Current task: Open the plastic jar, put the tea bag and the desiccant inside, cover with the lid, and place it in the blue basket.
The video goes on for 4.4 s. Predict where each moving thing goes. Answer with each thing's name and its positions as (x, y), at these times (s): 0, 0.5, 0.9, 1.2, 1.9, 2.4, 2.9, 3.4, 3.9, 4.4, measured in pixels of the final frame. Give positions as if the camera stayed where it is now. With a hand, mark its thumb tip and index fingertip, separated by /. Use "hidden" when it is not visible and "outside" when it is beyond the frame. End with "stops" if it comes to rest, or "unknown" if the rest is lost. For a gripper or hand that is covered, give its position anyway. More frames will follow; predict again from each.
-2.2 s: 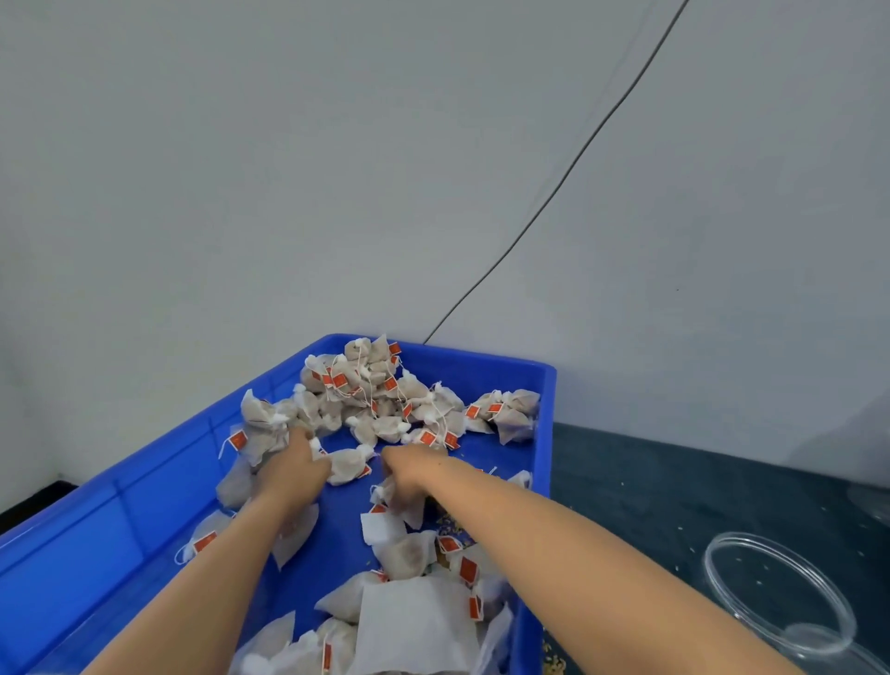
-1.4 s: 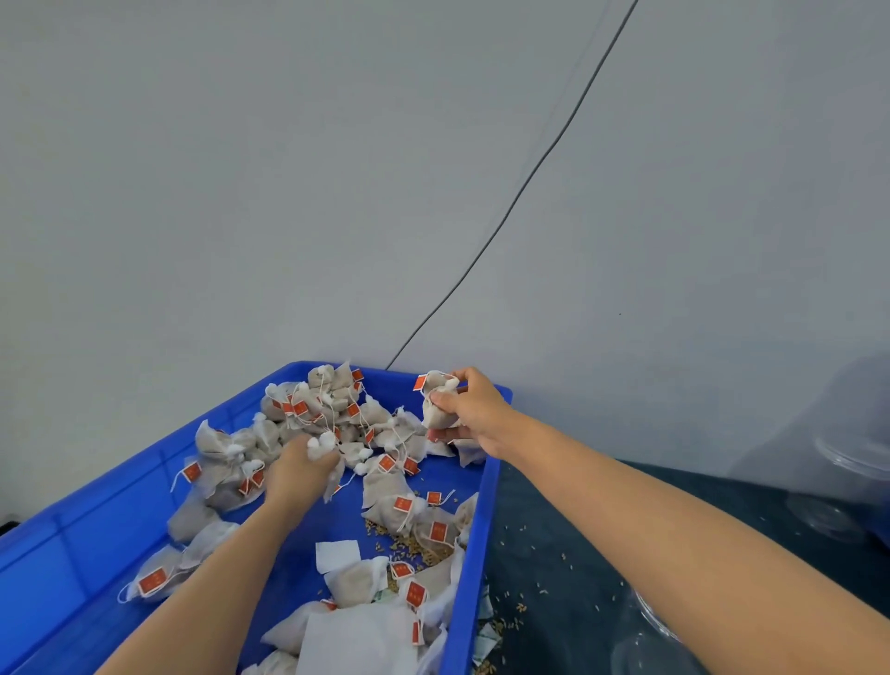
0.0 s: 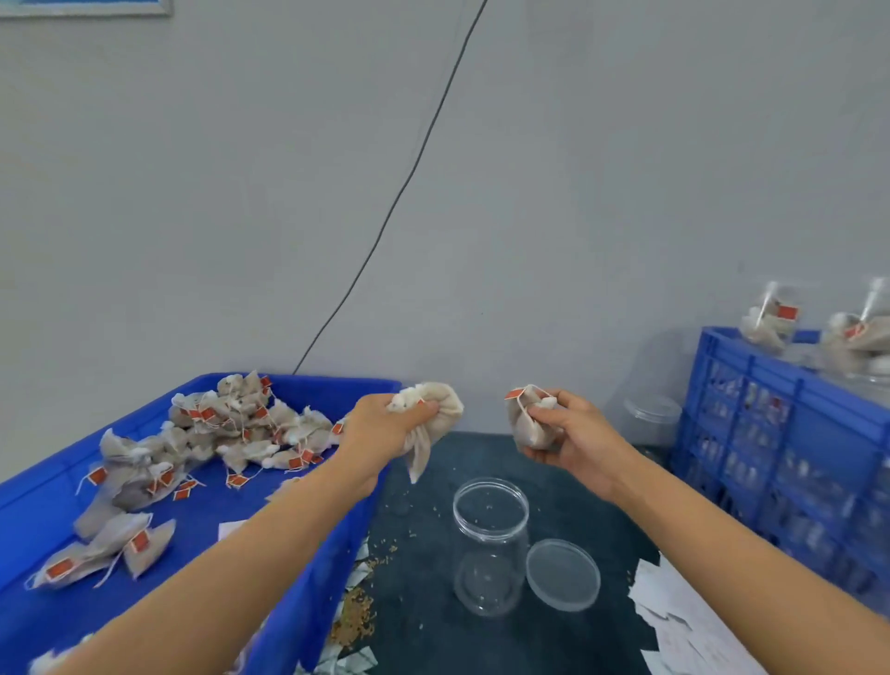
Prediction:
bunch of white tea bags: (428, 415) (481, 487) (454, 467) (458, 456) (451, 462) (441, 465) (454, 464) (446, 464) (479, 457) (483, 525)
bunch of white tea bags: (531, 418) (552, 467) (545, 469) (509, 458) (546, 479) (503, 479) (489, 570) stops
left hand: (432, 408)/(418, 426) (482, 467)/(464, 480) (472, 445)/(471, 460) (463, 428)/(476, 443) (452, 430)/(468, 447) (440, 433)/(454, 443) (463, 430)/(475, 451) (449, 419)/(451, 454) (467, 425)/(502, 438) (457, 473)/(462, 469)
right hand: (525, 411)/(520, 399) (561, 466)/(541, 451) (530, 447)/(534, 443) (505, 445)/(497, 447) (523, 460)/(510, 440) (488, 462)/(488, 462) (454, 468)/(461, 434) (494, 455)/(495, 449) (456, 464)/(464, 443) (482, 515)/(476, 504)

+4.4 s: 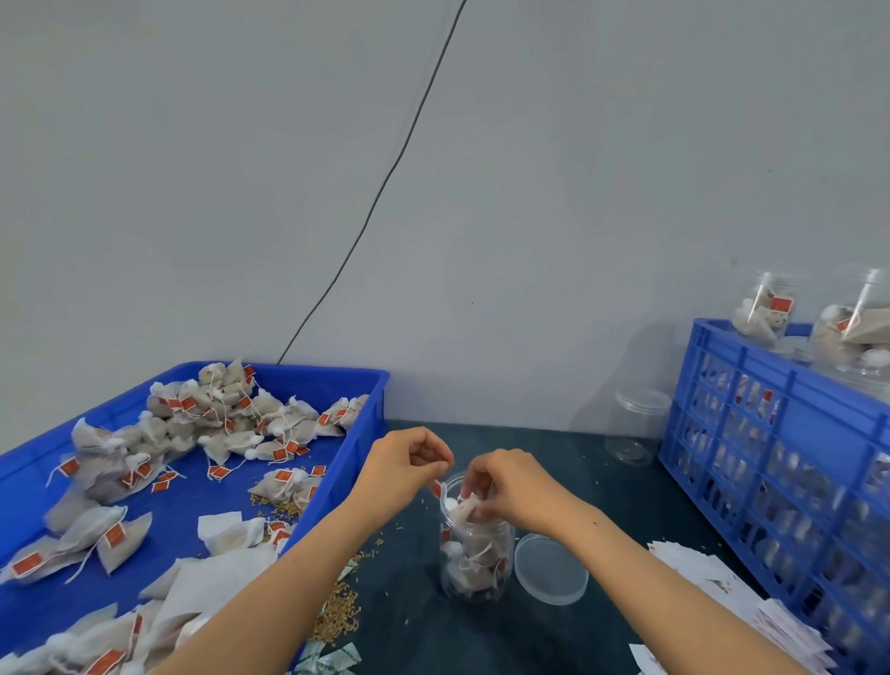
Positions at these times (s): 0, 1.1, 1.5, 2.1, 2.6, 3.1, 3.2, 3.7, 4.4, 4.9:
bunch of white tea bags: (470, 518) (472, 532) (481, 547) stops
small green-white desiccant packet: hidden hidden hidden hidden hidden hidden hidden (420, 468) (479, 514) (482, 515)
left hand: (444, 465)/(449, 461) (409, 473)/(428, 474) (398, 502)/(413, 505) (346, 634)/(353, 595) (345, 647)/(356, 598) (355, 614)/(357, 586) (360, 601)/(361, 585) (406, 457)/(408, 468) (487, 491)/(475, 487) (475, 471)/(479, 469)
right hand: (469, 507)/(463, 497) (486, 489)/(464, 502) (471, 495)/(478, 509) (556, 528)/(524, 504) (547, 530)/(517, 509) (552, 536)/(519, 515) (552, 537)/(521, 516) (557, 527)/(527, 509) (541, 534)/(504, 502) (587, 516)/(564, 482)

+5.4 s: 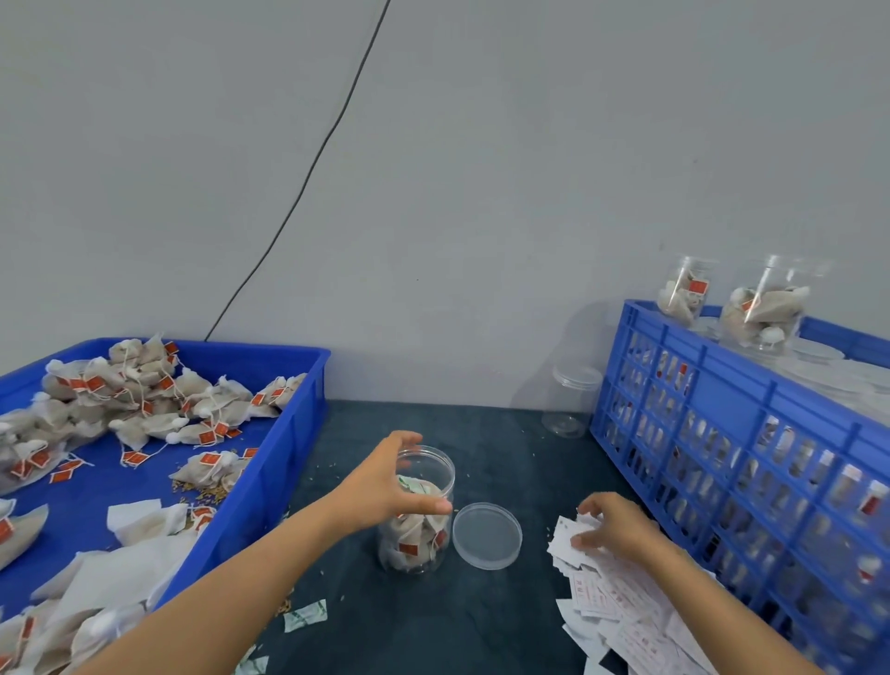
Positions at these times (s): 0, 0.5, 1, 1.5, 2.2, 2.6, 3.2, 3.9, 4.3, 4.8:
white paper label: hidden hidden (587, 524) (598, 518) (558, 467) (462, 446) (426, 455) (421, 495) (422, 500) (424, 506)
left hand: (449, 505)/(423, 435) (455, 501)/(427, 437) (453, 498)/(425, 437) (452, 499)/(426, 437) (445, 515)/(420, 423) (436, 517)/(413, 453) (444, 521)/(426, 453) (437, 523)/(431, 450) (436, 518)/(430, 447) (430, 530)/(414, 448)
right hand: (569, 540)/(576, 510) (557, 549)/(581, 528) (585, 533)/(608, 530) (600, 525)/(596, 514) (570, 469)/(563, 481) (483, 417)/(451, 435) (428, 449)/(428, 455) (430, 466)/(416, 468) (420, 474)/(420, 489) (460, 436)/(458, 421)

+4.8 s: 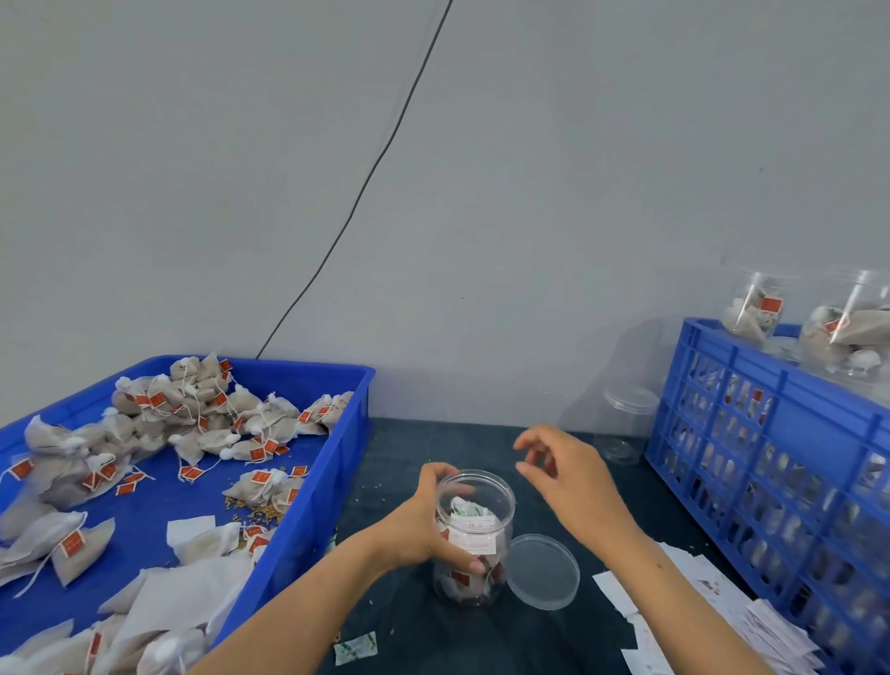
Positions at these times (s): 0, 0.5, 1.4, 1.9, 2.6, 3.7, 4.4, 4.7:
clear plastic jar: (471, 539) (474, 533) (489, 472) (468, 482) (464, 490) stops
clear round lid: (541, 572) (542, 566) (535, 442) (514, 461) (500, 468) (502, 475) stops
bunch of white tea bags: (470, 551) (470, 551) (486, 473) (474, 481) (464, 490) (466, 495) stops
bunch of white tea bags: (467, 580) (467, 580) (472, 490) (453, 490) (451, 509) stops
small green-white desiccant packet: (470, 509) (470, 509) (488, 450) hidden hidden hidden hidden hidden
white paper label: (474, 540) (474, 540) (505, 479) hidden hidden hidden hidden hidden
left hand: (483, 564)/(463, 474) (482, 579)/(463, 504) (518, 518)/(474, 441) (484, 509)/(439, 452) (449, 471)/(473, 480) (443, 479)/(446, 467) (445, 482)/(448, 472) (451, 481)/(442, 467)
right hand: (513, 464)/(511, 449) (514, 591)/(561, 505) (507, 453)/(519, 405) (476, 466)/(495, 419) (478, 467)/(471, 421) (483, 461)/(491, 430) (492, 467)/(488, 440) (494, 459)/(491, 435)

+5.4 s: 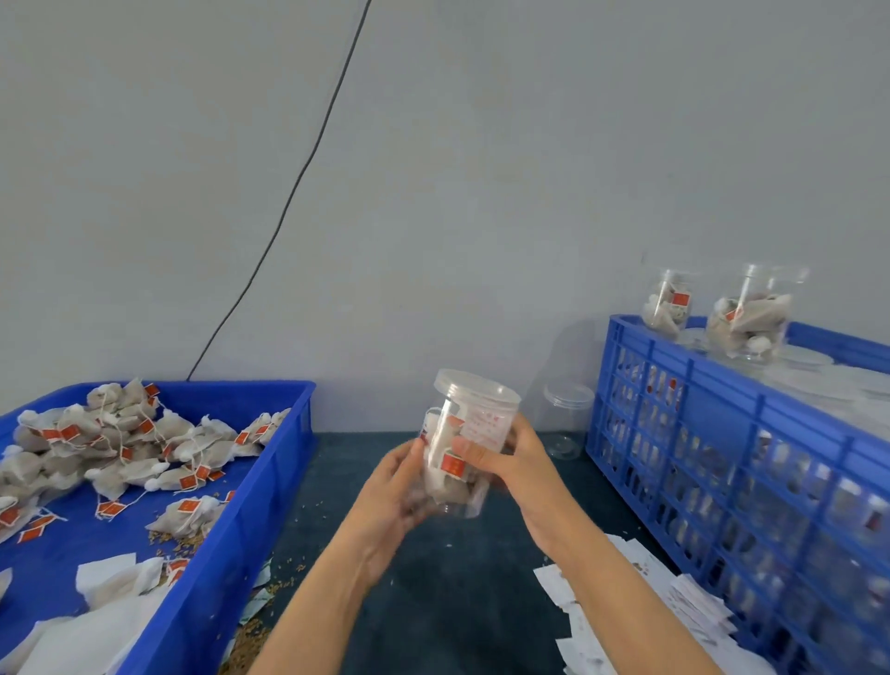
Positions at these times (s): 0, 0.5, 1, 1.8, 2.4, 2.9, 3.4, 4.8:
clear plastic jar: (466, 445) (631, 373) (865, 314) (842, 338) (823, 336) stops
clear round lid: (478, 388) (646, 304) (886, 260) (869, 286) (835, 281) stops
bunch of white tea bags: (458, 451) (626, 376) (856, 327) (838, 338) (819, 331) stops
bunch of white tea bags: (451, 482) (618, 409) (842, 351) (825, 363) (812, 362) stops
white paper label: (483, 425) (653, 342) (889, 284) (881, 300) (875, 310) (875, 310) (875, 310) hidden
clear plastic jar: (565, 423) (565, 423) (565, 423) (565, 423) (565, 423) (565, 423) (566, 421) (466, 507)
clear round lid: (570, 395) (570, 395) (570, 395) (570, 395) (570, 395) (570, 395) (569, 395) (489, 479)
left hand: (427, 441)/(440, 439) (590, 362)/(596, 315) (825, 347)/(813, 299) (757, 360)/(757, 312) (577, 373)/(586, 351) (523, 412)/(530, 395) (560, 425)/(544, 399) (498, 551)/(448, 479)
right hand: (448, 446)/(475, 410) (615, 362)/(652, 329) (837, 302)/(854, 303) (849, 319)/(889, 309) (641, 340)/(635, 318) (589, 403)/(588, 387) (576, 425)/(587, 409) (467, 488)/(494, 488)

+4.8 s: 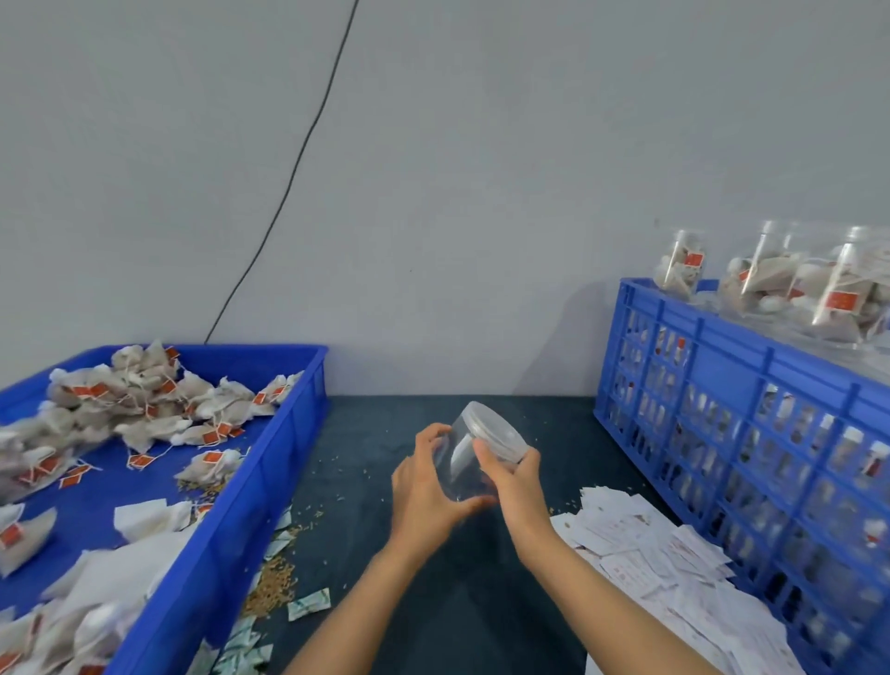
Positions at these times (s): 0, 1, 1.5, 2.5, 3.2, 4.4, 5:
clear plastic jar: (473, 458) (462, 469) (448, 409) (429, 404) (426, 409) (417, 409) (420, 401)
clear round lid: (495, 433) (486, 441) (498, 378) (482, 401) (478, 405) (481, 418) (481, 490)
left hand: (503, 497)/(456, 432) (487, 514)/(458, 436) (451, 423)/(418, 370) (410, 395)/(420, 380) (410, 398)/(414, 386) (400, 392)/(404, 391) (384, 384)/(413, 409)
right hand: (474, 440)/(500, 442) (462, 439)/(471, 415) (487, 362)/(490, 340) (465, 438)/(485, 345) (454, 438)/(471, 344) (445, 425)/(467, 359) (462, 521)/(478, 446)

